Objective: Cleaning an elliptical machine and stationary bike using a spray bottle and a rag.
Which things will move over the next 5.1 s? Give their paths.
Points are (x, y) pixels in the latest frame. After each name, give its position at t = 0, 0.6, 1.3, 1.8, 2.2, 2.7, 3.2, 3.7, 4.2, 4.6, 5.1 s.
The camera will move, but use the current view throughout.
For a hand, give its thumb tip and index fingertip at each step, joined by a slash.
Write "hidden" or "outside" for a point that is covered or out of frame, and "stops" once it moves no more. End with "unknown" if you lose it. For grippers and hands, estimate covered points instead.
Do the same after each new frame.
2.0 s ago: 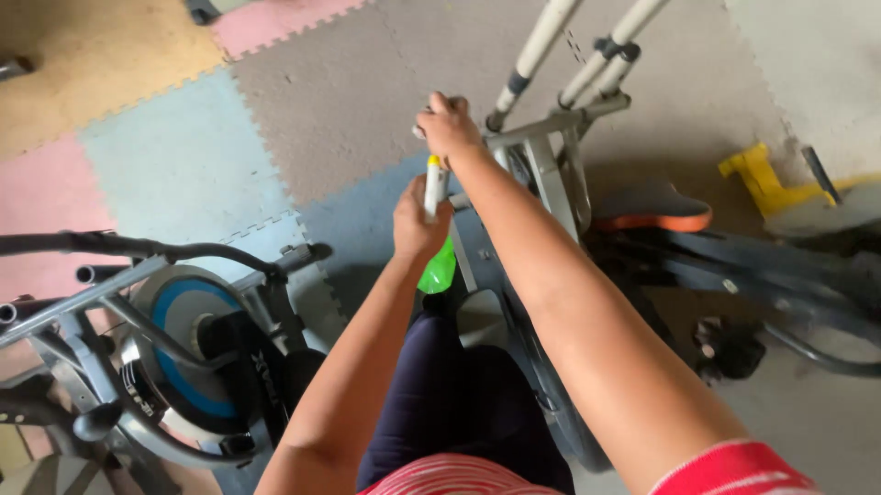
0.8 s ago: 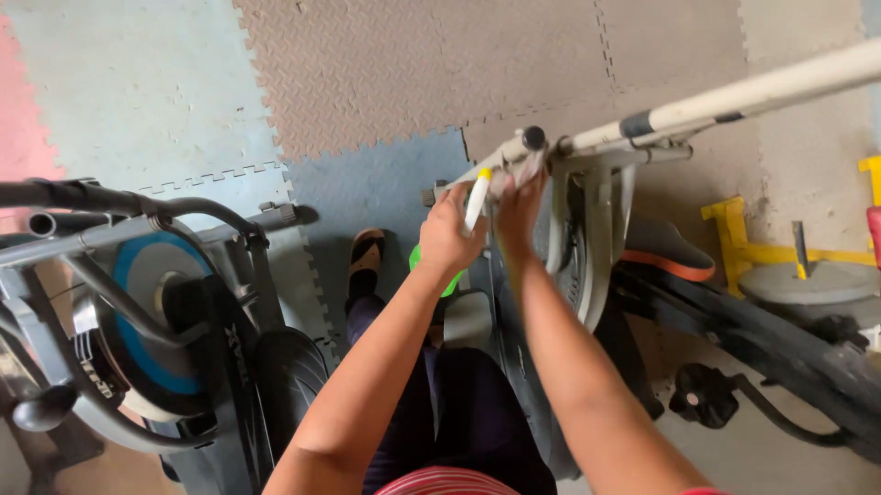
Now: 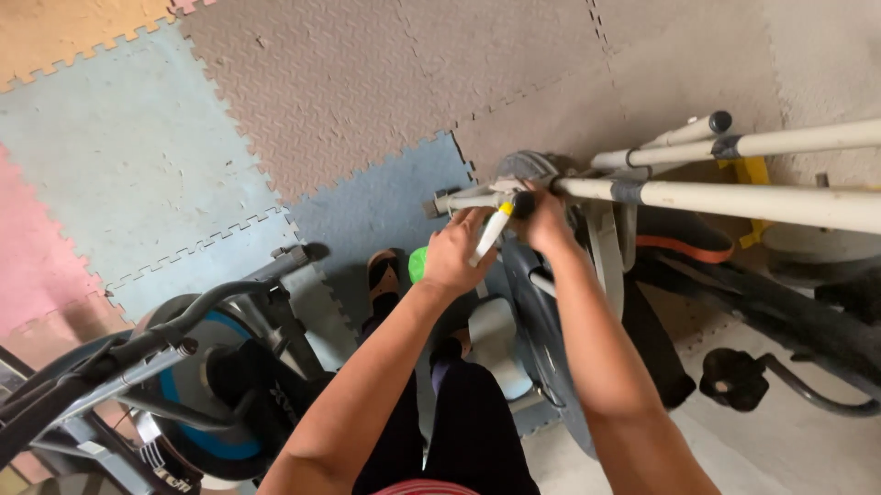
green spray bottle with white and yellow nozzle: (454, 252) (443, 240) (436, 237) (432, 230) (427, 228) (401, 272) (424, 273) (442, 245) (427, 229) (423, 222) (422, 218)
gray-beige cleaning rag: (526, 197) (519, 257) (504, 243) (510, 186) (561, 223) (454, 223) (490, 232) (481, 190) (486, 189) (481, 207) (462, 190)
left hand: (492, 252)/(489, 206) (478, 241)/(478, 198) (467, 240)/(474, 199) (466, 235)/(470, 194) (459, 234)/(464, 195) (449, 273)/(446, 247) (457, 270)/(453, 243) (468, 235)/(462, 216) (454, 223)/(445, 191) (451, 213)/(444, 184) (449, 213)/(443, 184)
right hand: (499, 216)/(507, 179) (510, 258)/(531, 234) (518, 225)/(509, 211) (500, 190)/(500, 170) (577, 232)/(576, 209) (474, 223)/(459, 214) (507, 223)/(490, 216) (514, 175)/(498, 173) (498, 182)/(476, 194) (495, 191)/(480, 182) (475, 186)/(465, 183)

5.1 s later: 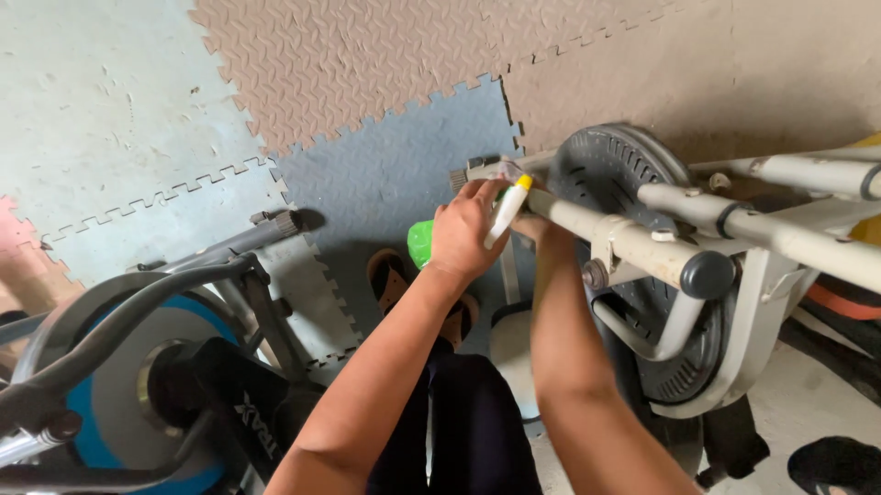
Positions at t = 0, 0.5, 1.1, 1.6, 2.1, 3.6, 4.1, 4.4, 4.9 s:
green spray bottle with white and yellow nozzle: (463, 231) (471, 235) (445, 310) outside outside hidden hidden hidden hidden
gray-beige cleaning rag: (515, 175) (542, 173) (548, 230) (374, 286) hidden hidden hidden hidden hidden
left hand: (506, 228)/(505, 182) (514, 243)/(513, 189) (504, 319)/(507, 248) outside/(253, 434) outside unknown
right hand: (535, 172)/(521, 166) (554, 188)/(540, 174) (574, 219)/(557, 194) (384, 327)/(377, 274) unknown

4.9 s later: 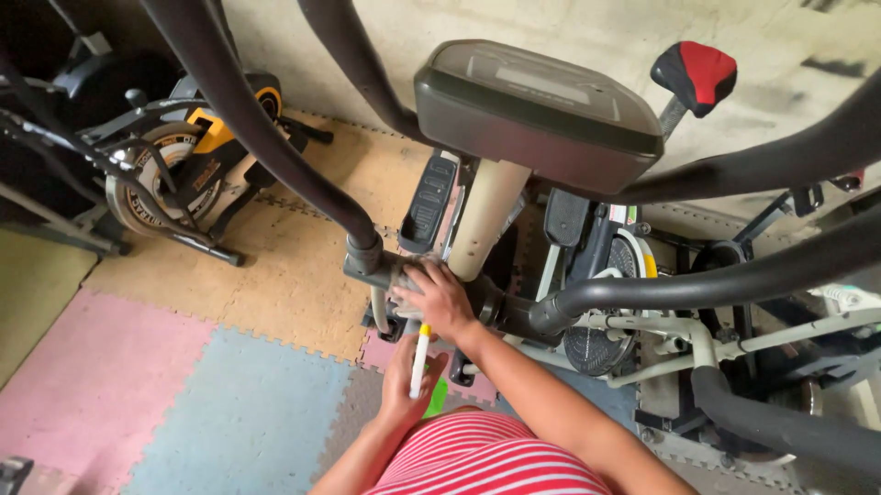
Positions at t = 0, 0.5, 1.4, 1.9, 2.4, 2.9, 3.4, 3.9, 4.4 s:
green spray bottle with white and yellow nozzle: (428, 381) (407, 375) (367, 354) (343, 352) (331, 346) (325, 345) (328, 346) (376, 275) (407, 260)
gray-beige cleaning rag: (416, 286) (448, 300) (428, 302) (281, 183) (357, 225) (284, 158) (360, 226) (459, 293) (477, 302)
left hand: (444, 360)/(432, 340) (421, 349)/(407, 335) (383, 330)/(368, 314) (359, 329)/(346, 312) (346, 324)/(337, 307) (341, 323)/(333, 305) (347, 326)/(341, 308) (397, 245)/(391, 224) (428, 239)/(416, 211)
right hand: (418, 301)/(394, 288) (447, 321)/(421, 302) (444, 319)/(420, 297) (291, 207)/(266, 180) (335, 246)/(355, 204) (260, 173)/(280, 134) (356, 256)/(336, 237) (435, 321)/(454, 285) (459, 317)/(469, 287)

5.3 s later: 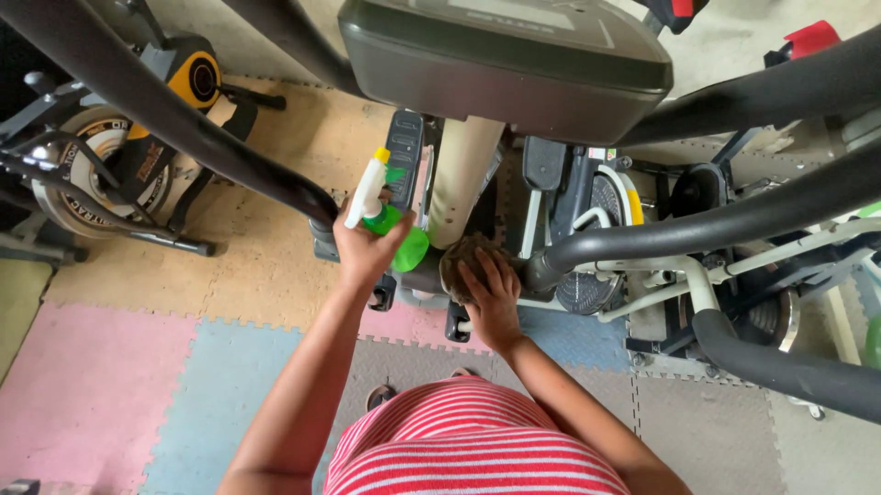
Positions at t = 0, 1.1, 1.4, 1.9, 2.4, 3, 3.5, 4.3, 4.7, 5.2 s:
green spray bottle with white and yellow nozzle: (388, 223) (393, 215) (399, 220) (389, 224) (388, 222) (423, 252) (439, 254) (419, 245) (430, 255) (437, 268)
gray-beige cleaning rag: (475, 267) (487, 260) (512, 245) (435, 154) (464, 161) (490, 170) (477, 244) (473, 269) (486, 256) (450, 248)
left hand: (411, 216)/(385, 193) (403, 234)/(370, 205) (410, 239)/(375, 195) (413, 252)/(364, 216) (413, 254)/(366, 217) (428, 273)/(402, 228) (442, 273)/(417, 229) (429, 263)/(408, 222) (432, 273)/(420, 230) (440, 277)/(429, 244)
right hand: (464, 297)/(461, 264) (494, 260)/(493, 245) (522, 252)/(516, 241) (418, 193)/(427, 150) (430, 194)/(427, 167) (471, 206)/(467, 176) (481, 279)/(463, 238) (453, 296)/(459, 259) (476, 262)/(474, 246) (459, 257)/(482, 224)

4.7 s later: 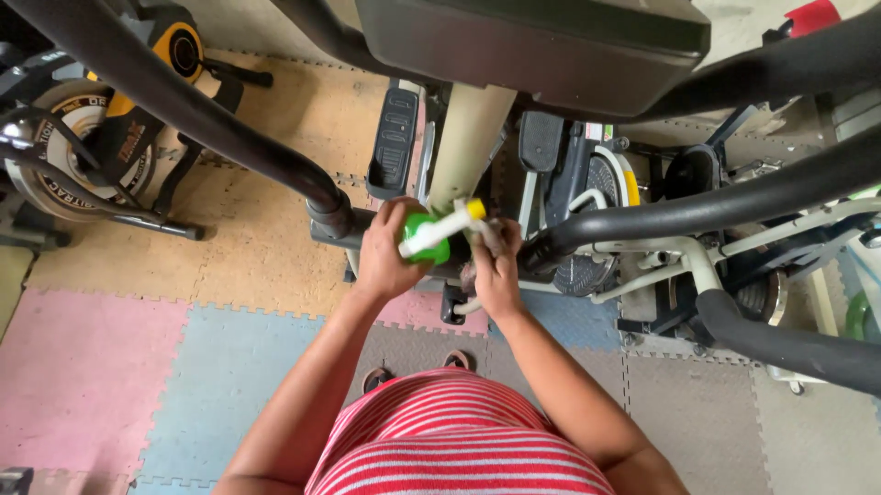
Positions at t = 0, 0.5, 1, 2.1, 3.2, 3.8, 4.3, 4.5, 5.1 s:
green spray bottle with white and yellow nozzle: (432, 235) (440, 248) (471, 248) (523, 250) (525, 252) (530, 258) (533, 256) (534, 248) (525, 245)
gray-beige cleaning rag: (487, 237) (453, 227) (448, 213) (409, 210) (415, 214) (458, 248) (468, 249) (414, 244) (364, 304)
left hand: (434, 253)/(422, 209) (442, 257)/(431, 224) (435, 279)/(427, 200) (445, 261)/(416, 207) (445, 269)/(416, 195) (451, 276)/(471, 255) (462, 259)/(477, 240) (407, 272)/(407, 243) (389, 276)/(405, 265)
right hand: (477, 243)/(475, 226) (461, 237)/(486, 203) (462, 243)/(476, 224) (517, 234)/(522, 229) (522, 242)/(530, 233) (525, 252)/(536, 239) (526, 245)/(531, 235) (524, 241)/(531, 229) (512, 240)/(519, 228)

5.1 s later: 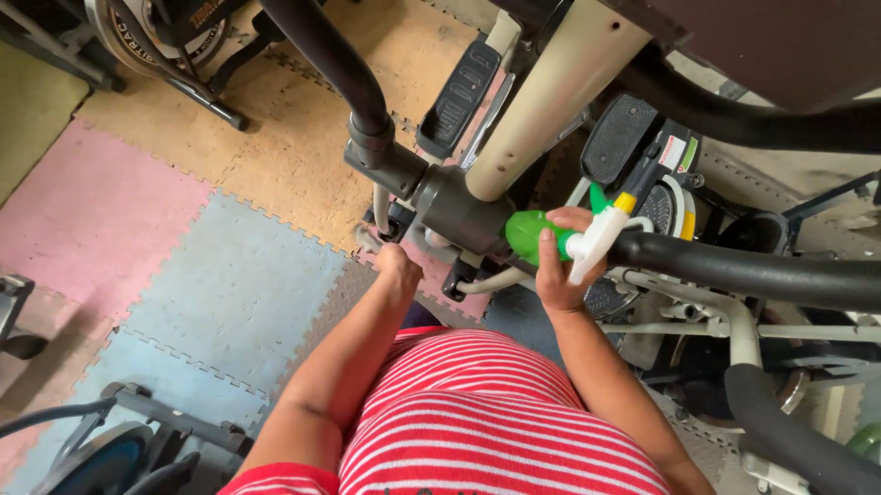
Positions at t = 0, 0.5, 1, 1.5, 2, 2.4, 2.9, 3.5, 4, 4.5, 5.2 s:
green spray bottle with white and yellow nozzle: (559, 241) (547, 251) (564, 217) (556, 204) (552, 203) (554, 205) (520, 203) (480, 213) (373, 103) (406, 122) (419, 143)
gray-beige cleaning rag: (372, 243) (388, 205) (417, 147) (394, 174) (440, 152) (421, 180) (324, 106) (274, 7) outside (361, 89) (329, 11)
left hand: (406, 225)/(426, 220) (365, 195)/(402, 168) (368, 135)/(409, 129) (410, 192)/(406, 184) (460, 164)/(444, 163) (419, 199)/(421, 171) (314, 114)/(332, 89) (327, 67)/(292, 14) (286, 25)/outside (373, 132)/(380, 95) (357, 101)/(362, 66)
right hand: (546, 230)/(560, 220) (538, 241)/(548, 229) (564, 209)/(581, 199) (548, 194)/(560, 184) (542, 188)/(553, 179) (546, 192)/(556, 180) (500, 204)/(505, 203) (465, 212)/(475, 203) (361, 109)/(364, 86) (393, 118)/(404, 70) (401, 122)/(416, 113)

